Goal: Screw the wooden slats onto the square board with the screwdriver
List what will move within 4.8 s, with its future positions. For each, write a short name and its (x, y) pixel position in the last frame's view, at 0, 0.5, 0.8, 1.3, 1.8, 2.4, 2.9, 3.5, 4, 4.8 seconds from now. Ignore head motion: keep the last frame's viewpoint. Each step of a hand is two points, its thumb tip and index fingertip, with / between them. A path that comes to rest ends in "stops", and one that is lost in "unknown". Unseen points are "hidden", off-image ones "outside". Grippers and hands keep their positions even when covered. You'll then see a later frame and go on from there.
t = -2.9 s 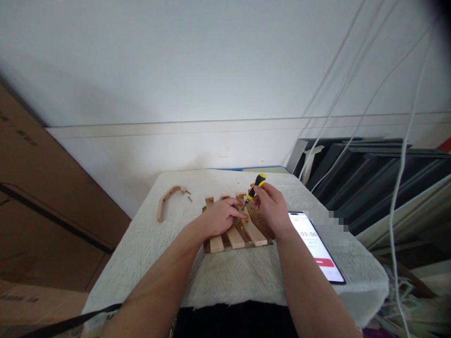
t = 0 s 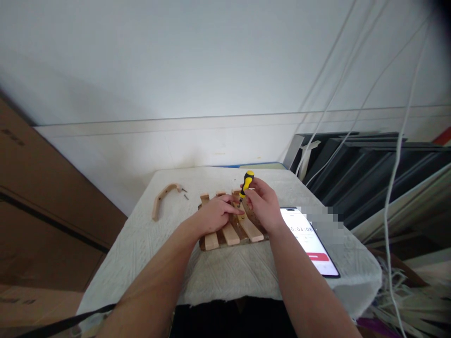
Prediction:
right hand: (245, 187)/(242, 181) (243, 187)/(239, 186) (240, 187)/(244, 193) (239, 189)/(247, 190) (241, 188)/(240, 187) (239, 188)/(245, 187) (239, 188)/(246, 190) (238, 189)/(248, 190) (238, 189)/(245, 187) (242, 188)/(242, 187)

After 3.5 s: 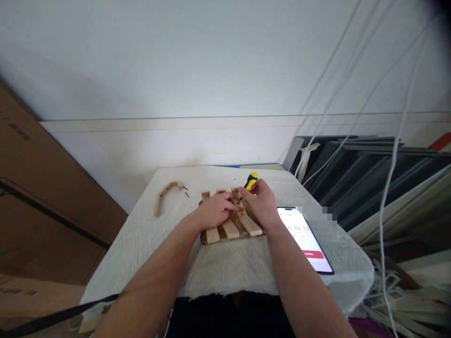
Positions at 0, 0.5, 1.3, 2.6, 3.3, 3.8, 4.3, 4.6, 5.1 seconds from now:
yellow and black screwdriver: (249, 185) (245, 183) (249, 185) (247, 182) (262, 181) (257, 184) (257, 185) (257, 185) (259, 177)
left hand: (229, 210)/(245, 213) (229, 210)/(244, 212) (227, 209)/(244, 212) (228, 210)/(245, 213) (224, 200)/(235, 206) (219, 205)/(235, 211) (220, 206)/(235, 213) (219, 206)/(235, 213) (218, 199)/(233, 205)
right hand: (240, 188)/(249, 189) (239, 188)/(246, 186) (243, 187)/(243, 187) (239, 188)/(247, 189) (257, 180)/(259, 184) (252, 184)/(255, 186) (252, 185)/(255, 185) (252, 184)/(255, 185) (252, 180)/(256, 178)

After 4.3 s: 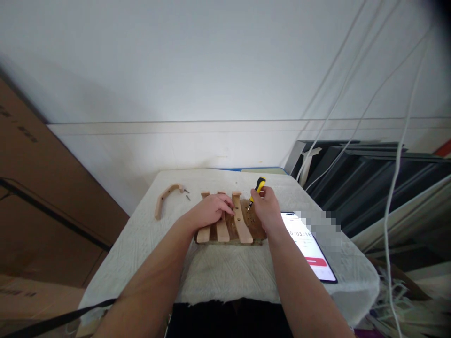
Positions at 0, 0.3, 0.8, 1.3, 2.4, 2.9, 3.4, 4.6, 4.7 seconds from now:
yellow and black screwdriver: (258, 189) (257, 189) (259, 181) (243, 191) (170, 212) (178, 210) (171, 199) (266, 184) (268, 185)
left hand: (220, 210)/(235, 217) (219, 209)/(236, 217) (218, 203)/(233, 209) (150, 192)/(163, 192) (163, 208)/(167, 202) (186, 206)/(184, 208) unknown
right hand: (252, 188)/(256, 189) (252, 188)/(255, 189) (253, 184)/(257, 182) (229, 195)/(241, 185) (160, 211)/(172, 206) (171, 207)/(181, 204) (160, 202)/(161, 192) (262, 181)/(261, 183) (264, 181)/(263, 182)

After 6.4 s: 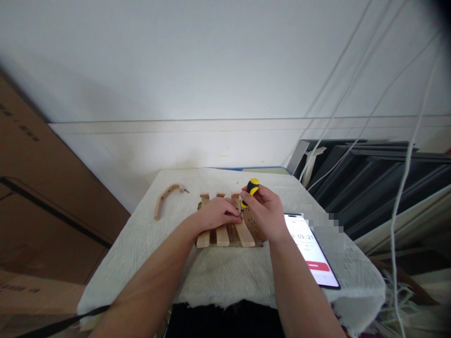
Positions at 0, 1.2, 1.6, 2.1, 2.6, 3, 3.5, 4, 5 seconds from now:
yellow and black screwdriver: (249, 192) (248, 190) (260, 199) (260, 199) (251, 197) (244, 196) (245, 194) (253, 193) (248, 192)
left hand: (242, 221)/(235, 227) (241, 222)/(241, 225) (239, 222)/(240, 223) (239, 222)/(239, 223) (238, 222)/(238, 222) (232, 223)/(235, 223) stops
right hand: (242, 193)/(240, 194) (241, 192)/(241, 191) (256, 196)/(255, 196) (256, 196)/(256, 197) (242, 199)/(243, 199) (240, 206)/(237, 203) (242, 201)/(240, 198) (249, 197)/(247, 195) (244, 198)/(246, 196)

